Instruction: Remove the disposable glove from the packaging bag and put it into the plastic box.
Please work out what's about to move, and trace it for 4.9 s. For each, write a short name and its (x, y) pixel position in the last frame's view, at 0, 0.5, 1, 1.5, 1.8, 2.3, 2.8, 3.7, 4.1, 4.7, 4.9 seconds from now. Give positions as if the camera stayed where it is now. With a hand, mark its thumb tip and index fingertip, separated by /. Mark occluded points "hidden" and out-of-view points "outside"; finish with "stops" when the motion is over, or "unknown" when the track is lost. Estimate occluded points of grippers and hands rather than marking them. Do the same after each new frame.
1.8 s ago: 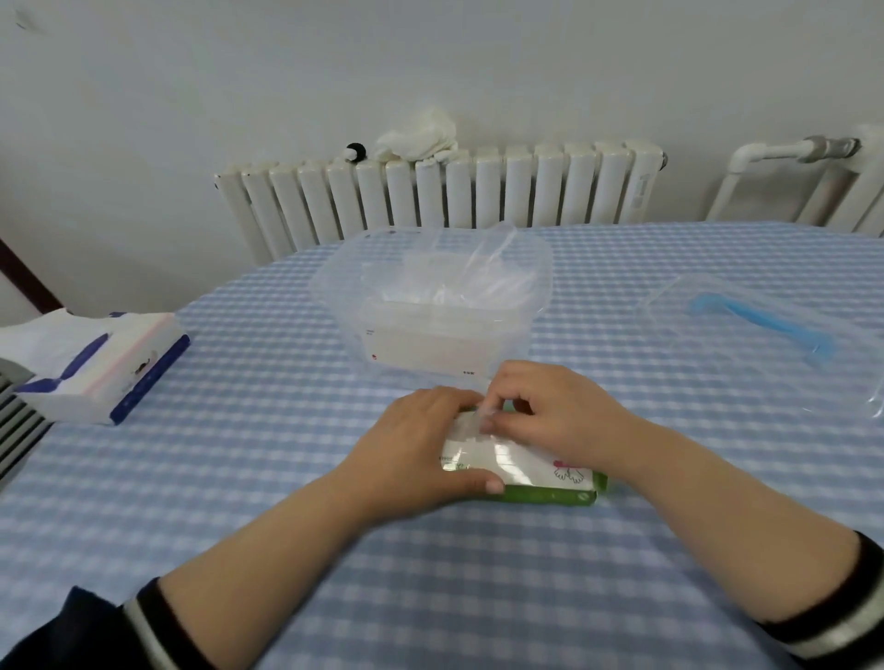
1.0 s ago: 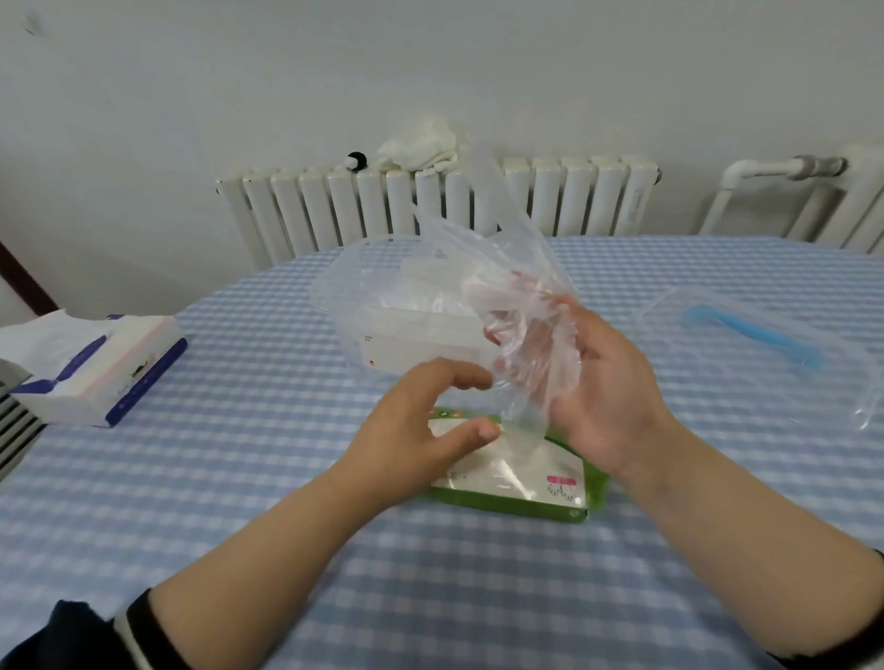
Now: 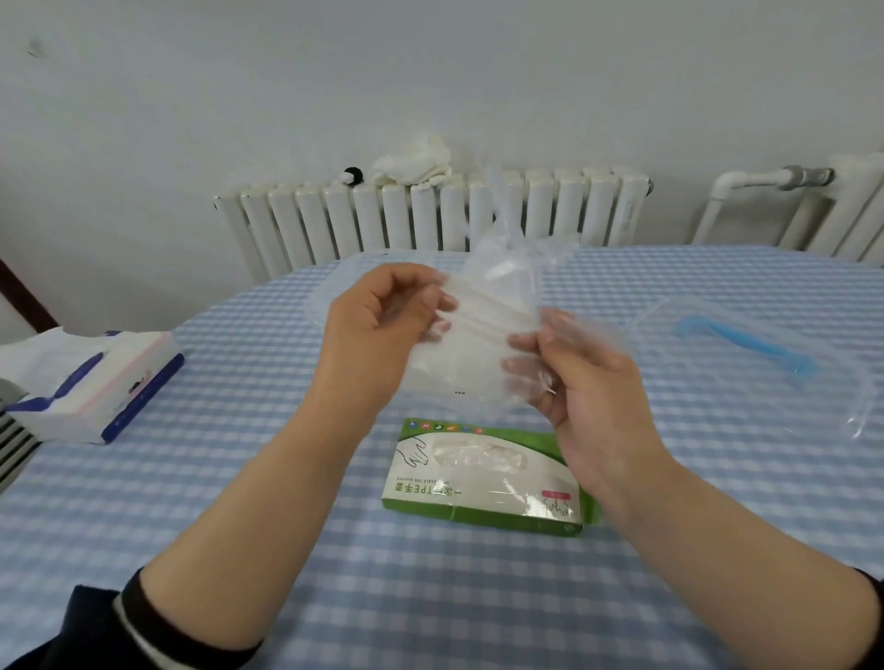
clear disposable glove: (495, 307) (474, 281) (457, 294) (461, 312) (443, 303) stops
clear disposable glove: hidden hidden hidden hidden hidden hidden hidden (459, 439) (458, 436) (476, 429) (470, 433)
left hand: (436, 298)/(447, 287) (420, 240)/(419, 227) (402, 241)/(387, 217) (429, 353)/(445, 343) (440, 244)/(448, 251) (499, 511)/(483, 410) (499, 514)/(485, 406) (496, 516)/(473, 387) (491, 511)/(472, 384) (487, 510)/(473, 406) (488, 513)/(470, 397)
right hand: (532, 337)/(523, 322) (538, 333)/(536, 322) (534, 332)/(540, 305) (477, 385)/(474, 375) (460, 444)/(457, 424) (465, 455)/(461, 455) (452, 427)/(462, 438) (462, 421)/(449, 433) (471, 415)/(457, 426) (447, 447)/(449, 409) (470, 440)/(453, 421)

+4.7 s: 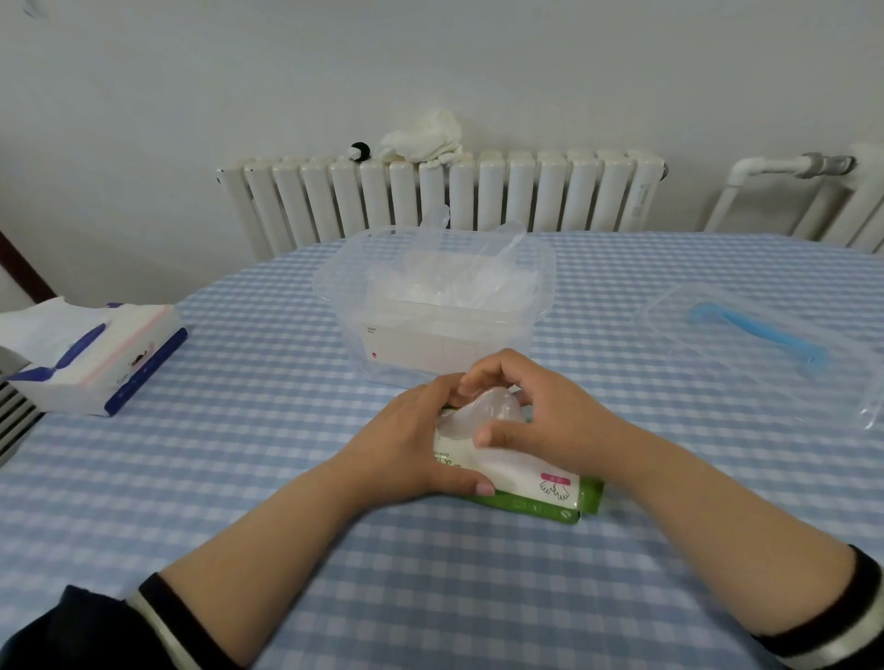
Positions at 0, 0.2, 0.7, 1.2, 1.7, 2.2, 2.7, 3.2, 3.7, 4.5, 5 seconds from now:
clear disposable glove: (488, 409) (480, 413) (477, 417) (503, 395) (538, 359) (614, 270) (505, 303) (559, 258) (573, 264) (435, 273) (461, 296)
left hand: (496, 491)/(482, 387) (497, 494)/(480, 378) (493, 495)/(476, 365) (499, 491)/(485, 377) (499, 496)/(496, 381) (510, 460)/(497, 372) (469, 243)/(481, 244) (474, 206)/(400, 173) (522, 228)/(464, 210) (383, 266)/(379, 235) (437, 333)/(461, 298)
right hand: (459, 427)/(461, 388) (480, 421)/(463, 402) (493, 404)/(454, 410) (535, 344)/(511, 370) (624, 259)/(583, 279) (751, 195)/(711, 180) (627, 230)/(595, 217) (598, 267)/(640, 229) (593, 270)/(634, 242) (587, 293)/(610, 272) (583, 297)/(597, 278)

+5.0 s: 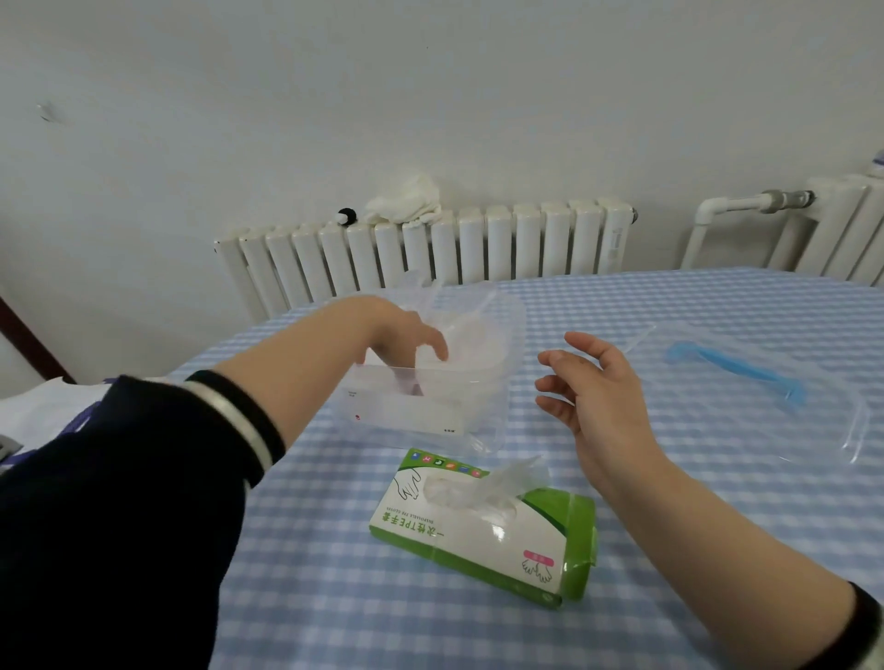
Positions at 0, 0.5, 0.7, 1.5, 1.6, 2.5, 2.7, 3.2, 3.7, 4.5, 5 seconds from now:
clear disposable glove: (506, 482) (506, 482) (506, 482) (487, 480) (481, 477) (462, 471) (465, 469) (488, 475) (486, 458) (465, 347) (465, 321)
left hand: (416, 391)/(439, 354) (425, 381)/(443, 364) (442, 336)/(424, 360) (493, 532)/(469, 407) (488, 562)/(472, 428) (459, 566)/(464, 471) (459, 561)/(455, 466) (462, 552)/(459, 470) (460, 548)/(451, 472) (514, 422)/(423, 297) (462, 301)/(412, 282)
right hand: (548, 352)/(561, 332) (536, 357)/(544, 335) (528, 348)/(523, 347) (469, 453)/(467, 477) (471, 449)/(466, 478) (466, 423)/(464, 454) (468, 421)/(457, 453) (489, 406)/(477, 442) (539, 370)/(512, 395) (568, 315)/(534, 325) (572, 319)/(553, 332)

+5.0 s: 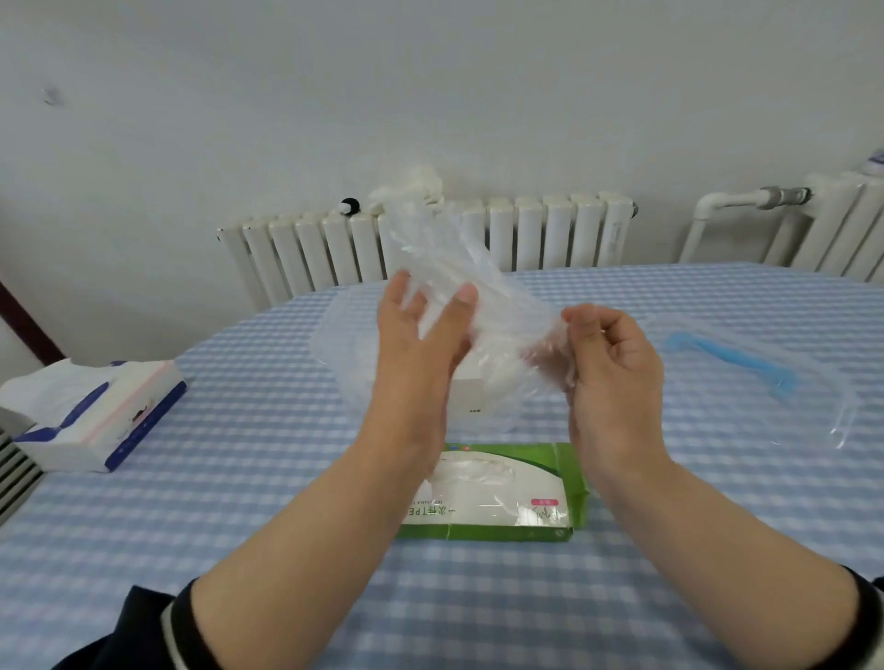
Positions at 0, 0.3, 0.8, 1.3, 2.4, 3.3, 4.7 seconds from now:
clear disposable glove: (472, 304) (517, 338) (532, 285) (455, 309) (454, 330) (439, 330) hidden
left hand: (471, 282)/(421, 266) (510, 338)/(514, 337) (513, 330)/(515, 351) (380, 263)/(383, 264) (428, 348)/(447, 345) (477, 530)/(467, 420) (493, 393)/(471, 365)
right hand: (576, 302)/(557, 315) (599, 315)/(574, 294) (528, 312)/(491, 332) (542, 335)/(532, 332) (460, 446)/(455, 438) (451, 459)/(454, 463) (560, 325)/(498, 322)

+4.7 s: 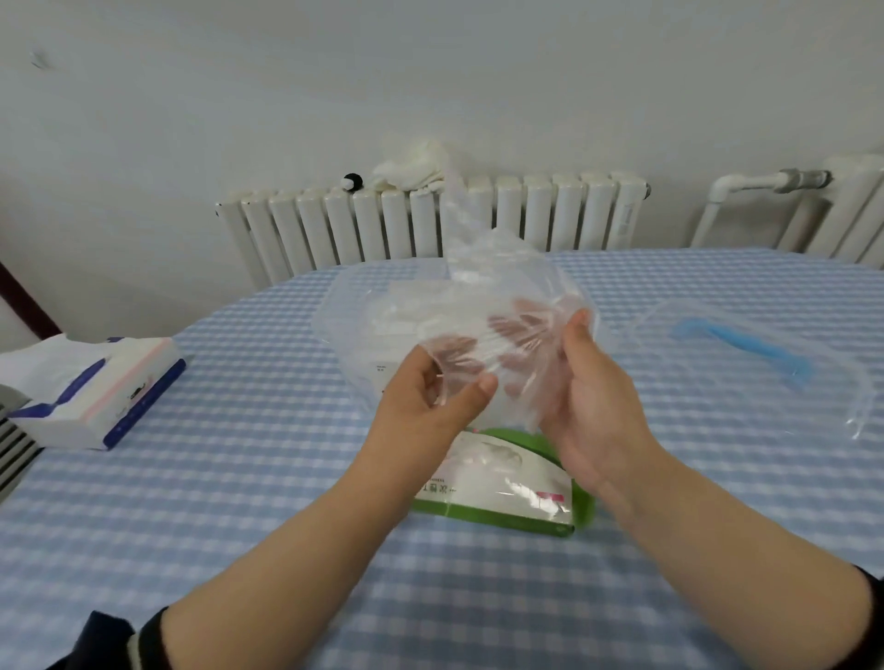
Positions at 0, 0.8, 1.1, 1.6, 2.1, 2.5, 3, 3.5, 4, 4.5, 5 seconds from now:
clear disposable glove: (497, 311) (447, 298) (454, 304) (454, 304) (454, 304) (454, 304) hidden hidden hidden hidden hidden
clear disposable glove: hidden hidden hidden hidden (467, 444) (475, 431) (538, 345) (550, 325) (498, 254) (453, 303) (473, 302)
left hand: (505, 376)/(481, 348) (405, 273)/(399, 262) (401, 306)/(380, 267) (464, 334)/(469, 333) (495, 495)/(468, 385) (505, 501)/(475, 390) (503, 497)/(482, 407) (523, 364)/(536, 382) (425, 211)/(428, 187) (387, 284)/(389, 252) (459, 331)/(475, 319)
right hand: (576, 306)/(510, 303) (597, 327)/(557, 331) (589, 324)/(552, 330) (457, 455)/(453, 428) (456, 440)/(468, 448) (476, 394)/(472, 405) (621, 274)/(600, 292) (575, 321)/(570, 313) (602, 320)/(573, 317) (576, 326)/(551, 328) (538, 347)/(523, 348)

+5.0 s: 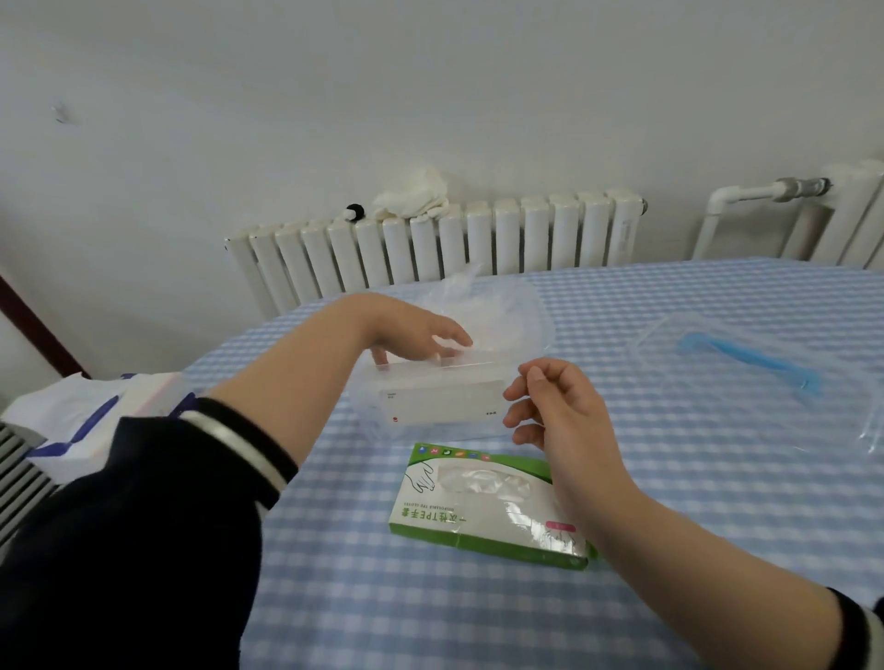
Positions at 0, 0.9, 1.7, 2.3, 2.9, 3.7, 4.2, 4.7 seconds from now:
clear disposable glove: (467, 325) (437, 333) (437, 333) (437, 333) hidden hidden hidden hidden
clear disposable glove: hidden hidden (456, 451) (463, 462) (533, 351) (450, 318) (462, 325) (448, 330)
left hand: (453, 355)/(470, 341) (444, 426)/(458, 421) (503, 538)/(482, 435) (499, 536)/(475, 434) (509, 408)/(510, 413) (407, 297)/(389, 273) (474, 352)/(482, 318) (399, 303)/(445, 284)
right hand: (529, 369)/(514, 371) (450, 483)/(454, 460) (447, 415)/(455, 429) (480, 404)/(472, 421) (592, 343)/(544, 329) (557, 360)/(535, 365) (541, 374)/(514, 386) (450, 460)/(456, 449)

